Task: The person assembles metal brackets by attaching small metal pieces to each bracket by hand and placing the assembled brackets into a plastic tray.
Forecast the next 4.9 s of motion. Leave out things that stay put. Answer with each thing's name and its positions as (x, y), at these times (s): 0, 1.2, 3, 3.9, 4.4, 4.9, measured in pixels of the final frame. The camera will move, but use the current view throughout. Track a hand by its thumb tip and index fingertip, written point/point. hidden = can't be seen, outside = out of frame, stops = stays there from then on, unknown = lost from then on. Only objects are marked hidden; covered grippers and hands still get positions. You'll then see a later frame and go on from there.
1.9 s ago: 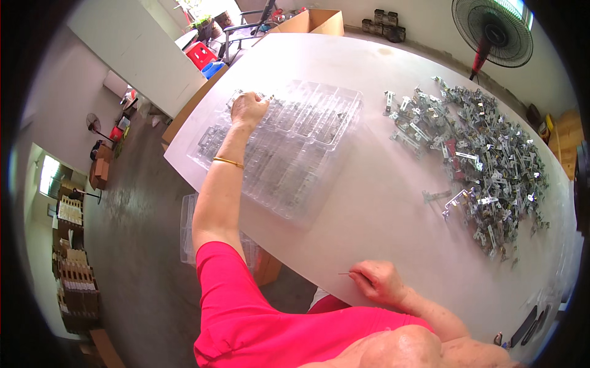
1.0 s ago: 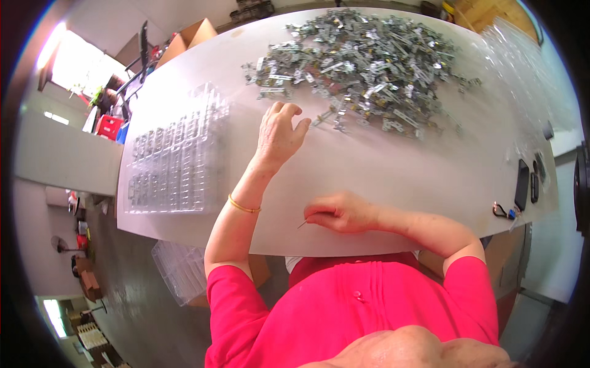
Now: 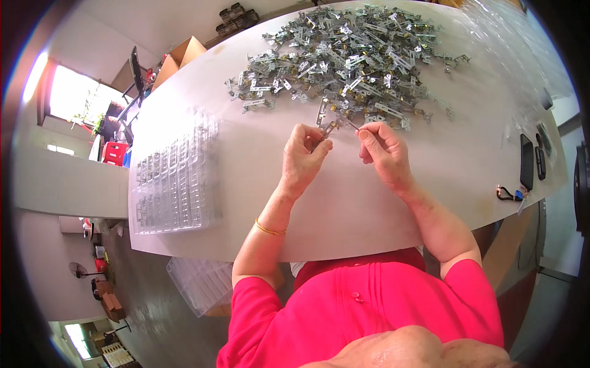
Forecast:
silver metal bracket: (327, 130) (337, 147) (329, 143) (349, 155) (340, 151) (343, 142)
thin metal pin tool: (354, 126) (353, 141) (347, 139) (348, 147) stops
left hand: (327, 142)/(319, 139) (339, 152)/(343, 149) (325, 142)/(328, 145) (345, 159)/(343, 158) (337, 149)/(338, 154) (329, 146)/(340, 134)
right hand: (362, 133)/(359, 137) (358, 144)/(357, 143) (353, 147)/(352, 145) (360, 144)/(354, 149) (354, 154)/(354, 153) (372, 130)/(364, 134)

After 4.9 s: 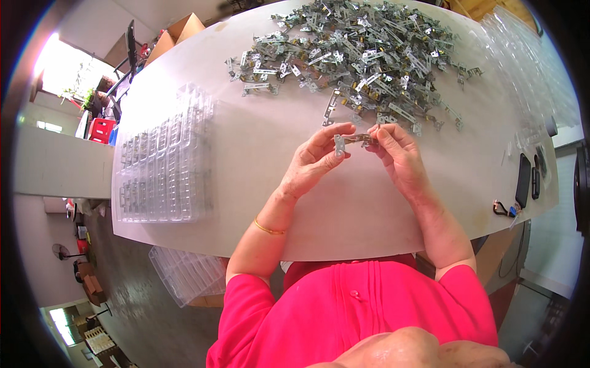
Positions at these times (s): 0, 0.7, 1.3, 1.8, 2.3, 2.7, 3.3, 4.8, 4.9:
silver metal bracket: (353, 140) (341, 152) (347, 153) (356, 159) (335, 153) (346, 151) (351, 156) (342, 136) (346, 138)
left hand: (338, 142)/(349, 131) (339, 147)/(347, 146) (346, 154)/(348, 147) (355, 159)/(356, 152) (334, 140)/(345, 144) (342, 152)/(347, 146) (351, 163)/(344, 146) (342, 151)/(342, 122) (345, 155)/(343, 122)
right hand: (384, 131)/(375, 134) (360, 154)/(358, 152) (357, 156)/(359, 150) (364, 152)/(366, 148) (361, 150)/(361, 151) (360, 150)/(363, 149) (364, 148)/(358, 144) (363, 150)/(364, 148) (361, 154)/(362, 150)

